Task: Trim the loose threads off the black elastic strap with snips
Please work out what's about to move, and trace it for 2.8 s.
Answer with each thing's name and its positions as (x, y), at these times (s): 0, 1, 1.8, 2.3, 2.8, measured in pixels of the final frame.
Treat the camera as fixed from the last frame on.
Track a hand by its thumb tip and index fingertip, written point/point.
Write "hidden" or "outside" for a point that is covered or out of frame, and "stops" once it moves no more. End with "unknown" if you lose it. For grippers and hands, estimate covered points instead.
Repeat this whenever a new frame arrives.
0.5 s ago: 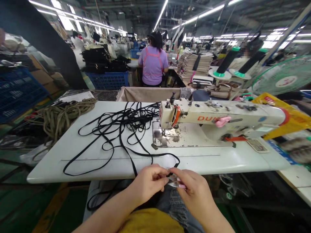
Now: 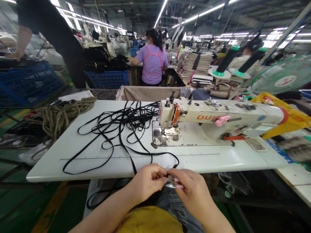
black elastic strap: (168, 175) (142, 141) hidden hidden (150, 166)
pink-handled thread snips: (175, 184) hidden hidden hidden (158, 166)

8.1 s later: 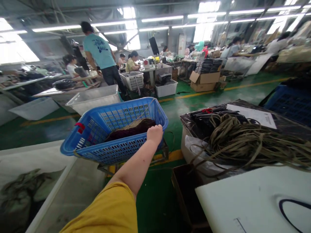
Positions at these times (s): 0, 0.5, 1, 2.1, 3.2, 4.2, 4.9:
black elastic strap: (292, 210) (292, 210) (292, 210) outside outside outside outside
blue plastic basket cart with red tag: (117, 131) (101, 156) (80, 175) hidden hidden hidden hidden
left hand: (161, 130)/(159, 129) (166, 145)/(166, 145) (166, 168)/(170, 153) unknown

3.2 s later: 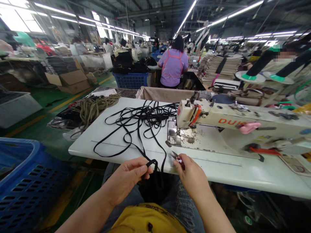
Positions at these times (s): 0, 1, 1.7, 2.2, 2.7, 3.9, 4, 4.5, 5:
black elastic strap: (152, 162) (166, 170) (168, 173) (166, 169) (169, 168) (170, 167) (172, 167) (173, 170) (176, 170)
pink-handled thread snips: (177, 159) (183, 185) (187, 188) (198, 197) (205, 195) (216, 192) (220, 191) (231, 196) (242, 198)
left hand: (147, 166)/(150, 170) (172, 162)/(172, 165) (173, 157)/(171, 162) (160, 141)/(158, 144) (161, 143)/(157, 144) (157, 141)/(155, 143) (158, 142)/(157, 142) (162, 146)/(160, 145) (169, 155)/(167, 155)
right hand: (176, 160)/(177, 160) (167, 182)/(170, 189) (172, 187)/(176, 195) (183, 199)/(190, 207) (190, 194)/(197, 201) (200, 188)/(195, 184) (204, 188)/(198, 182) (214, 186)/(211, 197) (226, 188)/(221, 196)

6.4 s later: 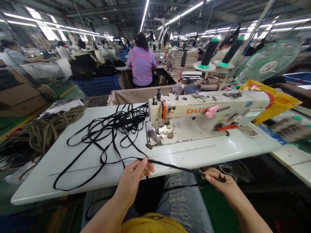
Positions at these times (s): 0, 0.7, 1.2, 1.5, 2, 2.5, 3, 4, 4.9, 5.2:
black elastic strap: (168, 166) (168, 166) (168, 167) (169, 167) (170, 167) (171, 167) (193, 188) (186, 189) (180, 184) (180, 183)
pink-handled thread snips: (221, 179) (218, 179) (217, 180) (218, 181) (220, 181) (225, 181) (218, 179) (204, 177) (193, 186) (191, 187)
left hand: (148, 157)/(152, 164) (149, 158)/(152, 162) (143, 156)/(145, 159) (142, 155)/(142, 157) (140, 154)/(141, 155) (149, 164)/(147, 183) (192, 191)/(193, 191) (185, 209)/(189, 178) (180, 201)/(182, 168) (180, 201)/(183, 168)
right hand: (205, 175)/(203, 175) (202, 179)/(200, 179) (202, 179)/(198, 177) (203, 180)/(199, 178) (204, 181)/(200, 179) (207, 180)/(204, 177) (202, 183)/(197, 182) (194, 176)/(192, 172) (193, 189)/(191, 186) (192, 190)/(190, 186)

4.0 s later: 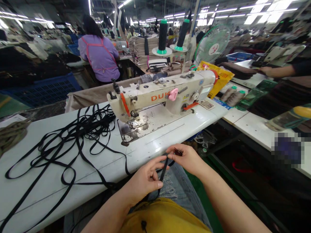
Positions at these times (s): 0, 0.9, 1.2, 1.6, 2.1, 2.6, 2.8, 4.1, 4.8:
black elastic strap: (164, 168) (159, 166) (159, 166) (159, 166) (160, 166) (163, 164) (163, 166) (161, 165) (160, 163)
pink-handled thread snips: (177, 153) (169, 164) (168, 165) (167, 165) (170, 164) (171, 162) (174, 159) (173, 153) (171, 158)
left hand: (164, 185)/(165, 159) (160, 181)/(160, 152) (161, 181)/(160, 152) (161, 182)/(161, 153) (162, 182)/(160, 153) (163, 191)/(161, 152) (162, 190)/(159, 152) (163, 173)/(168, 166) (164, 169)/(162, 169)
right hand: (169, 155)/(167, 153) (170, 166)/(168, 164) (169, 167)/(168, 164) (169, 168)/(167, 166) (168, 167)/(169, 169) (161, 167)/(163, 170) (162, 163)/(165, 167) (163, 155)/(161, 158) (163, 159)/(164, 163)

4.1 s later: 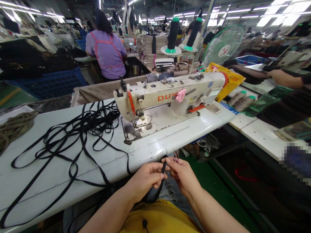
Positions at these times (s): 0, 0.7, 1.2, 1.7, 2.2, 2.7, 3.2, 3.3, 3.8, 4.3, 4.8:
pink-handled thread snips: (176, 156) (174, 161) (173, 168) (172, 169) stops
left hand: (165, 176)/(170, 169) (167, 173)/(165, 172) (168, 171)/(168, 166) (168, 173)/(168, 167) (168, 172)/(167, 167) (167, 170)/(167, 167) (165, 169)/(167, 169) (166, 169)/(167, 169) (166, 168)/(164, 169) (166, 168)/(164, 169) (164, 168)/(163, 172)
right hand: (166, 157)/(163, 160) (166, 161)/(166, 165) (172, 169)/(174, 170) (173, 170)/(175, 171) (173, 170)/(175, 171) stops

